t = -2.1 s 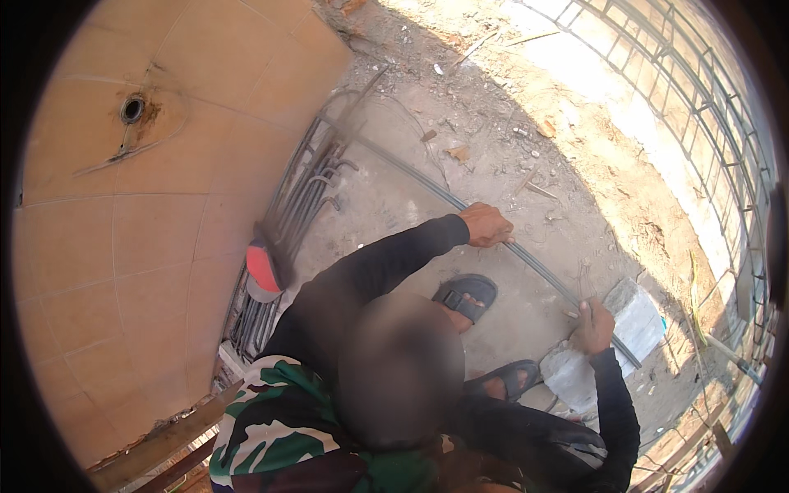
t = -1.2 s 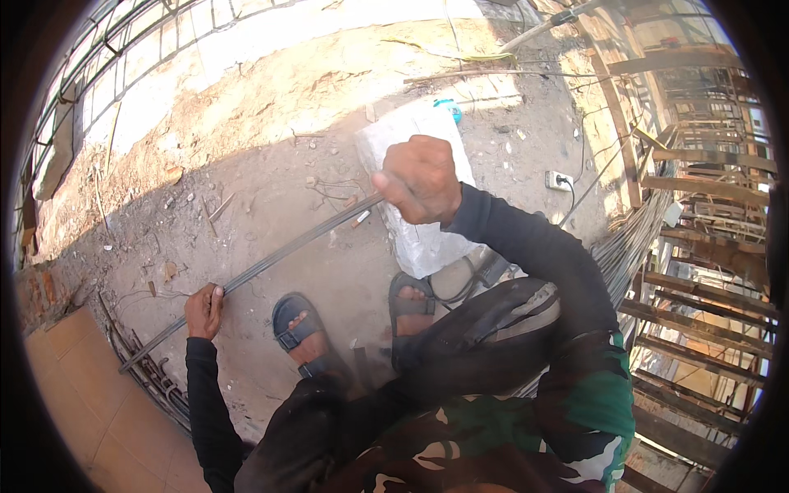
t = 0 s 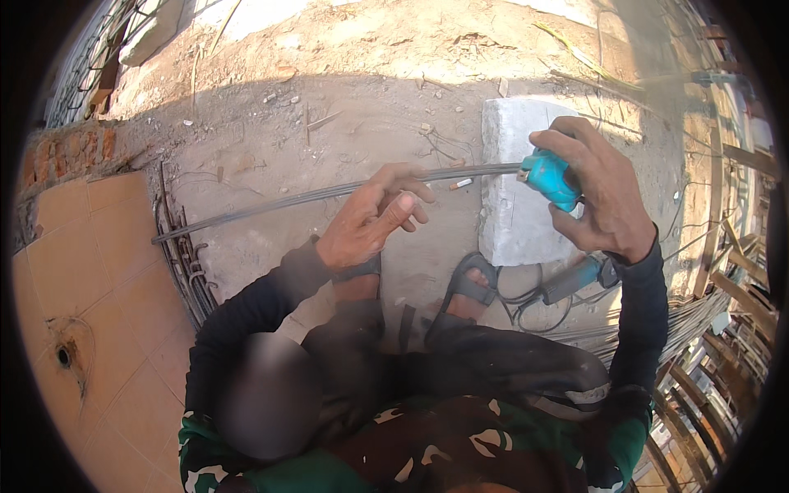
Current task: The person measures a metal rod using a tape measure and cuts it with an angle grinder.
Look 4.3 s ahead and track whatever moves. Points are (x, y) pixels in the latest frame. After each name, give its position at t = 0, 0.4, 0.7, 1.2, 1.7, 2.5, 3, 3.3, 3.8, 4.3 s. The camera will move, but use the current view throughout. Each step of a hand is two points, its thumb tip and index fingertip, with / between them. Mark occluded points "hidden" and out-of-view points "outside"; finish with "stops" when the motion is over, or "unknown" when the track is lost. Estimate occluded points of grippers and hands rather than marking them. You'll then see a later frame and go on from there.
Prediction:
turquoise tape measure: (550, 179) (410, 237) (403, 223) (424, 227) (421, 231) (559, 204) (507, 200) (492, 189) (545, 176) (622, 184)
left hand: (411, 196)/(422, 181) (411, 263)/(418, 227) (406, 246)/(394, 204) (407, 240)/(405, 206) (401, 239)/(392, 232) (201, 225)/(208, 216) (194, 226)/(198, 222) (187, 227)/(192, 224) (188, 221)/(190, 220) (186, 217)/(189, 218)
right hand: (566, 200)/(543, 141) (409, 258)/(395, 201) (417, 216)/(390, 218) (435, 206)/(408, 222) (419, 247)/(421, 215) (561, 199)/(564, 197) (499, 199)/(506, 196) (482, 192)/(486, 186) (536, 179)/(541, 168) (616, 184)/(619, 179)

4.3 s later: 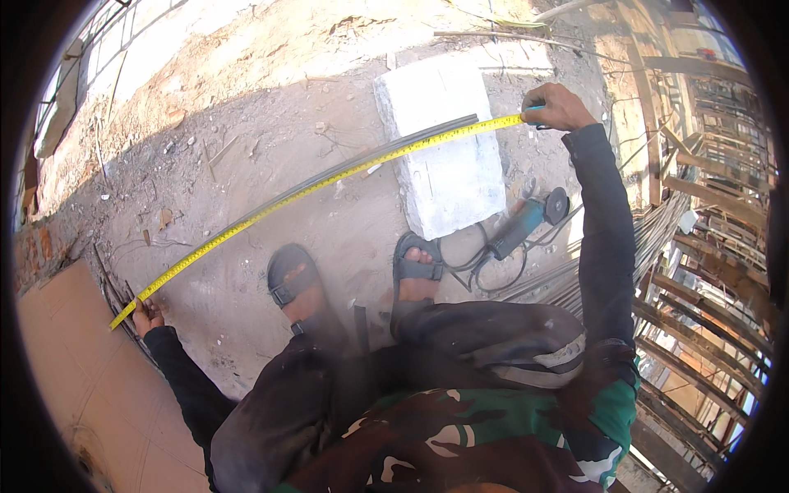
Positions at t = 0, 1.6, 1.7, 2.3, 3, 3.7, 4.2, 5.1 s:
turquoise tape measure: (534, 115) (519, 103) (521, 103) (467, 128) (501, 88) (526, 111) stops
left hand: (135, 296)/(137, 296) (131, 293)/(135, 295) (131, 292)/(136, 294) (139, 247)/(143, 251) (294, 255)/(293, 259) (330, 197)/(336, 189) (520, 214)/(550, 206) (620, 256)/(652, 234)
right hand: (528, 117)/(531, 112) (515, 103)/(520, 96) (516, 104)/(521, 97) (465, 140)/(470, 109) (488, 98)/(503, 93) (569, 119)/(587, 117) (605, 187)/(597, 177) (623, 187)/(618, 180)

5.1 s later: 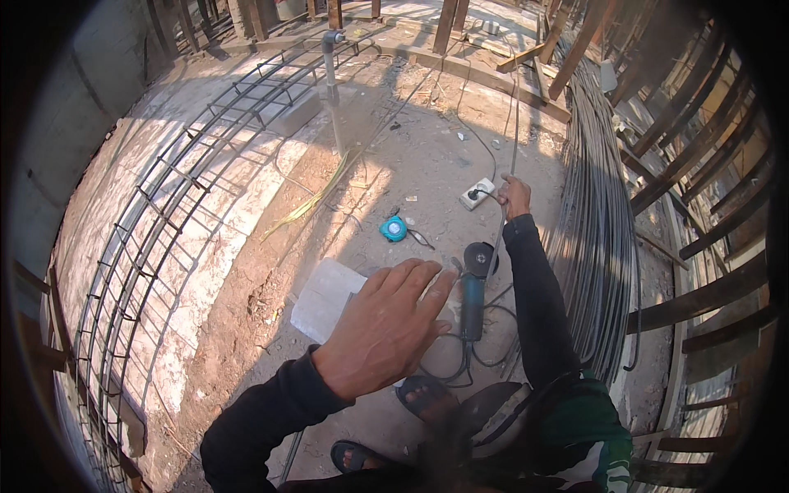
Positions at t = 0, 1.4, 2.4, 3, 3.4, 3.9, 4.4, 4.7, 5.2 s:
long steel rod: (514, 154) (397, 167) (418, 214) (419, 290) (446, 283) (447, 261) (451, 266) (484, 252) (484, 252)
left hand: (438, 326)/(449, 277) (311, 334)/(294, 292) (250, 485)/(247, 490) (337, 457)/(331, 457) (368, 466)/(360, 458) (354, 471)/(349, 455) (365, 475)/(361, 470) (343, 417)/(337, 410) (220, 360)/(214, 354)
right hand: (508, 175)/(501, 174) (325, 250)/(344, 246) (378, 249)/(366, 257) (415, 265)/(428, 263) (305, 283)/(306, 273) (346, 398)/(343, 387) (424, 418)/(415, 416) (442, 423)/(433, 422) (427, 419)/(416, 417)

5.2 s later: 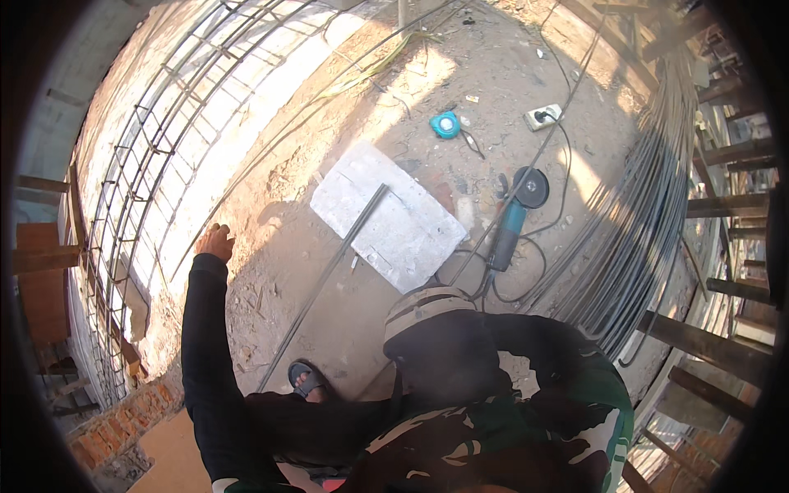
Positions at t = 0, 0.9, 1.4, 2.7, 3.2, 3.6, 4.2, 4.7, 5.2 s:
long steel rod: (314, 99) (312, 132) (311, 129) (309, 210) (351, 181) (305, 245) (313, 256) (335, 208) (344, 200)
left hand: (231, 240)/(226, 234) (246, 203)/(246, 196) (253, 201)/(249, 201) (265, 285)/(265, 284) (259, 319)/(258, 315) (233, 363)/(231, 357) (250, 370)/(248, 364) (254, 366)/(248, 356) (248, 357)/(247, 356)
right hand: (427, 338)/(416, 333) (518, 360)/(529, 355) (499, 374)/(505, 370) (537, 381)/(545, 376) (356, 178)/(347, 159) (325, 196)/(314, 186) (324, 250)/(311, 244) (303, 274)/(300, 254) (477, 223)/(485, 221)

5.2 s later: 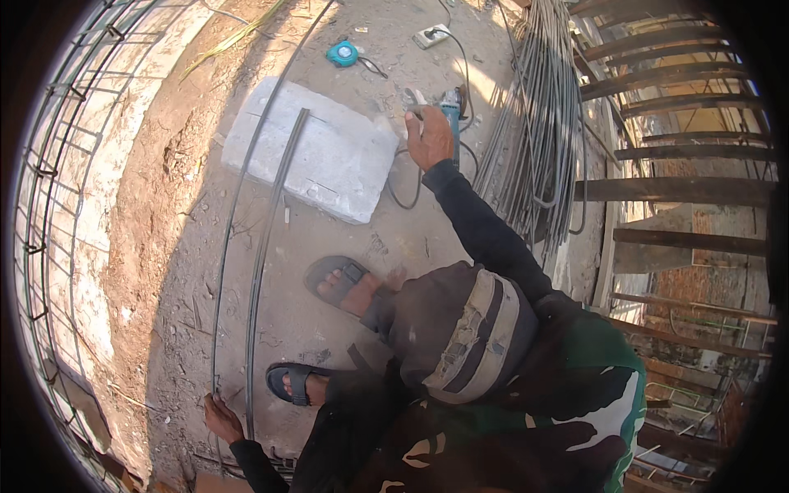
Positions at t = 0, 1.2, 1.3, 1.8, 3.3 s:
long steel rod: (253, 145) (259, 148) (253, 168) (204, 295) (235, 193)
left hand: (213, 397)/(211, 396) (215, 412)/(218, 413) (199, 400)/(197, 394) (206, 388)/(192, 384) (225, 381)/(189, 367)
right hand: (406, 121)/(413, 119) (493, 269)/(501, 272) (484, 243)/(495, 241) (217, 248)/(199, 246) (251, 251)/(228, 261)

